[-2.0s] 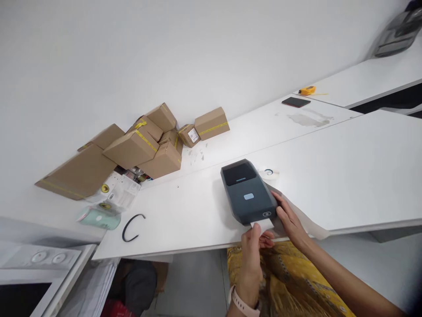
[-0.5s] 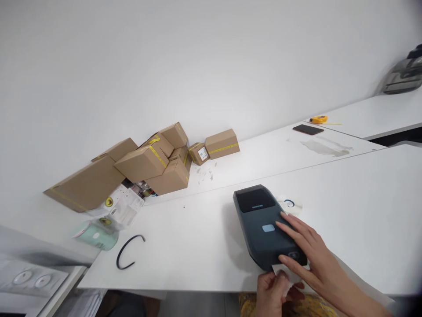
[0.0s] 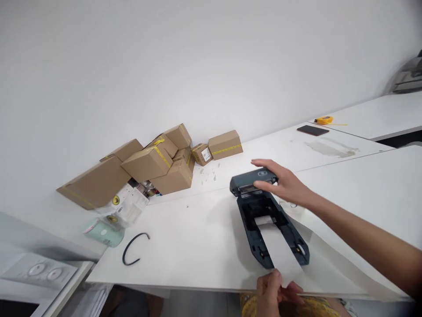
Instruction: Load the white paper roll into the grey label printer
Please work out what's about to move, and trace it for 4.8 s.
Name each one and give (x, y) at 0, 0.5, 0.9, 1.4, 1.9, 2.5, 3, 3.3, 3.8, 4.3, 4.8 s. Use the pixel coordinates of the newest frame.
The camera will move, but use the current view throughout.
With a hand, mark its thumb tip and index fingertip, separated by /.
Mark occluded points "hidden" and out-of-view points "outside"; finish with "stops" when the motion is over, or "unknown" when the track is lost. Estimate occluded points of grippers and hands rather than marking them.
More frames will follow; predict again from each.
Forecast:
grey label printer: (267, 220) (263, 217) (262, 216) (263, 215) (263, 213) (262, 213) (263, 214) (263, 217) (257, 207) stops
small white paper roll: (264, 222) (263, 223) (264, 222) (269, 225) (319, 210) (319, 213) (320, 216) stops
large white paper roll: (292, 206) (292, 206) (292, 206) (292, 206) (292, 206) (292, 206) (301, 205) (272, 205) (260, 216) (260, 217) (263, 219)
left hand: (271, 268)/(287, 285) (242, 217)/(231, 211) (251, 208)/(235, 198) (243, 209)/(235, 199) (244, 209)/(237, 199) (244, 209)/(238, 200) (244, 209)/(239, 199) (244, 209)/(249, 205) (242, 208)/(247, 204) (243, 207)/(246, 202) (237, 257)/(238, 253)
right hand: (255, 182)/(251, 166) (256, 148)/(253, 144) (261, 211)/(261, 217) (261, 222)/(258, 219) (312, 213)/(307, 205) (313, 212)/(300, 193) (302, 212)/(288, 196) (281, 216)/(262, 197) (266, 228)/(250, 210) (261, 229)/(247, 209) (256, 141)/(250, 140)

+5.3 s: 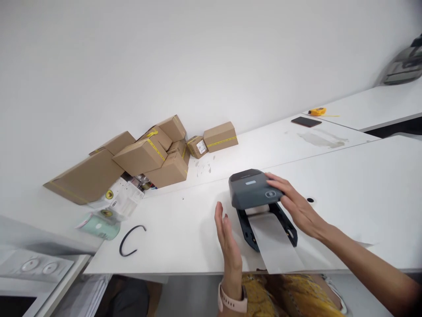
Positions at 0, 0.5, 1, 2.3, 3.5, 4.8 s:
grey label printer: (258, 201) (259, 212) (261, 215) stops
left hand: (223, 218)/(218, 204) (245, 221)/(232, 209) (245, 224)/(233, 214) (255, 265)/(256, 259) (282, 257)/(290, 267) (244, 238)/(238, 225)
right hand: (280, 196)/(266, 182) (294, 240)/(278, 221) (284, 222)/(284, 206) (283, 237)/(273, 224) (274, 227)/(261, 218) (297, 222)/(285, 209)

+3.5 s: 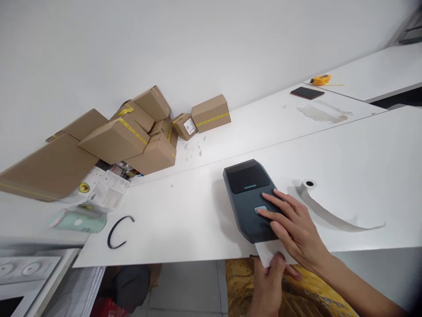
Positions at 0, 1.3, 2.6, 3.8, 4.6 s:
grey label printer: (255, 202) (258, 203) (250, 183) (247, 177) (250, 186)
large white paper roll: (255, 202) (255, 202) (255, 202) (248, 194) (313, 180)
left hand: (279, 251)/(285, 256) (238, 233)/(231, 216) (234, 183)/(219, 176) (231, 183)/(231, 176) (232, 183)/(233, 176)
right hand: (273, 221)/(258, 212) (297, 212)/(283, 196) (259, 109)/(240, 130) (256, 202)/(241, 187) (311, 180)/(296, 160)

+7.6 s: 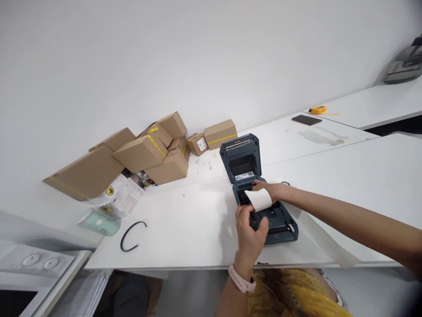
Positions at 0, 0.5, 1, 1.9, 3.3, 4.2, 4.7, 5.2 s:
grey label printer: (256, 192) (256, 192) (256, 192) (256, 192) (264, 208) stops
small white paper roll: (258, 199) (259, 208) (259, 205) (259, 207) hidden hidden hidden hidden
left hand: (261, 217)/(260, 210) (267, 236)/(278, 239) (273, 249)/(287, 252) (277, 257)/(288, 259) (250, 226)/(236, 213) (251, 245)/(256, 254) (289, 239)/(292, 258) (304, 314)/(312, 315)

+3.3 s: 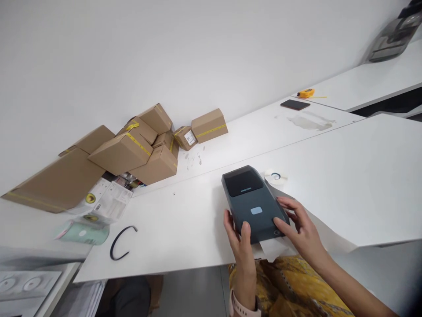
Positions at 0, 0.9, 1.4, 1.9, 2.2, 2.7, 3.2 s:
left hand: (241, 226)/(227, 212) (242, 246)/(248, 253) (281, 239)/(284, 255) (297, 309)/(304, 308) (254, 267)/(256, 260) (246, 242)/(233, 222) (228, 217)/(220, 200)
right hand: (276, 218)/(275, 203) (293, 215)/(275, 198) unknown

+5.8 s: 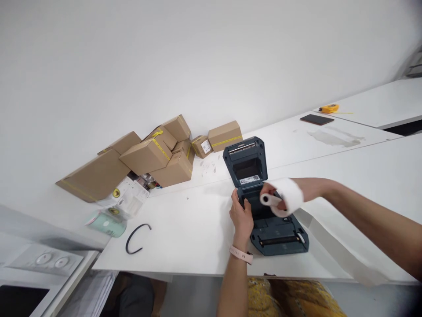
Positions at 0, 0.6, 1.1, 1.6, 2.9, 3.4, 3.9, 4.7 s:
grey label printer: (262, 204) (263, 202) (263, 202) (264, 203) (260, 197) (258, 193) stops
small white paper roll: (270, 200) (326, 202) (330, 203) stops
large white paper roll: (295, 193) (295, 193) (295, 194) (309, 181) (261, 207) stops
left hand: (244, 200)/(238, 189) (245, 200)/(238, 189) (244, 200)/(239, 189) (243, 201)/(247, 195) (244, 199)/(244, 194) unknown
right hand: (276, 204)/(266, 192) (323, 206)/(318, 198) (302, 201)/(290, 184) (305, 183)/(297, 168) (259, 216)/(245, 200) unknown

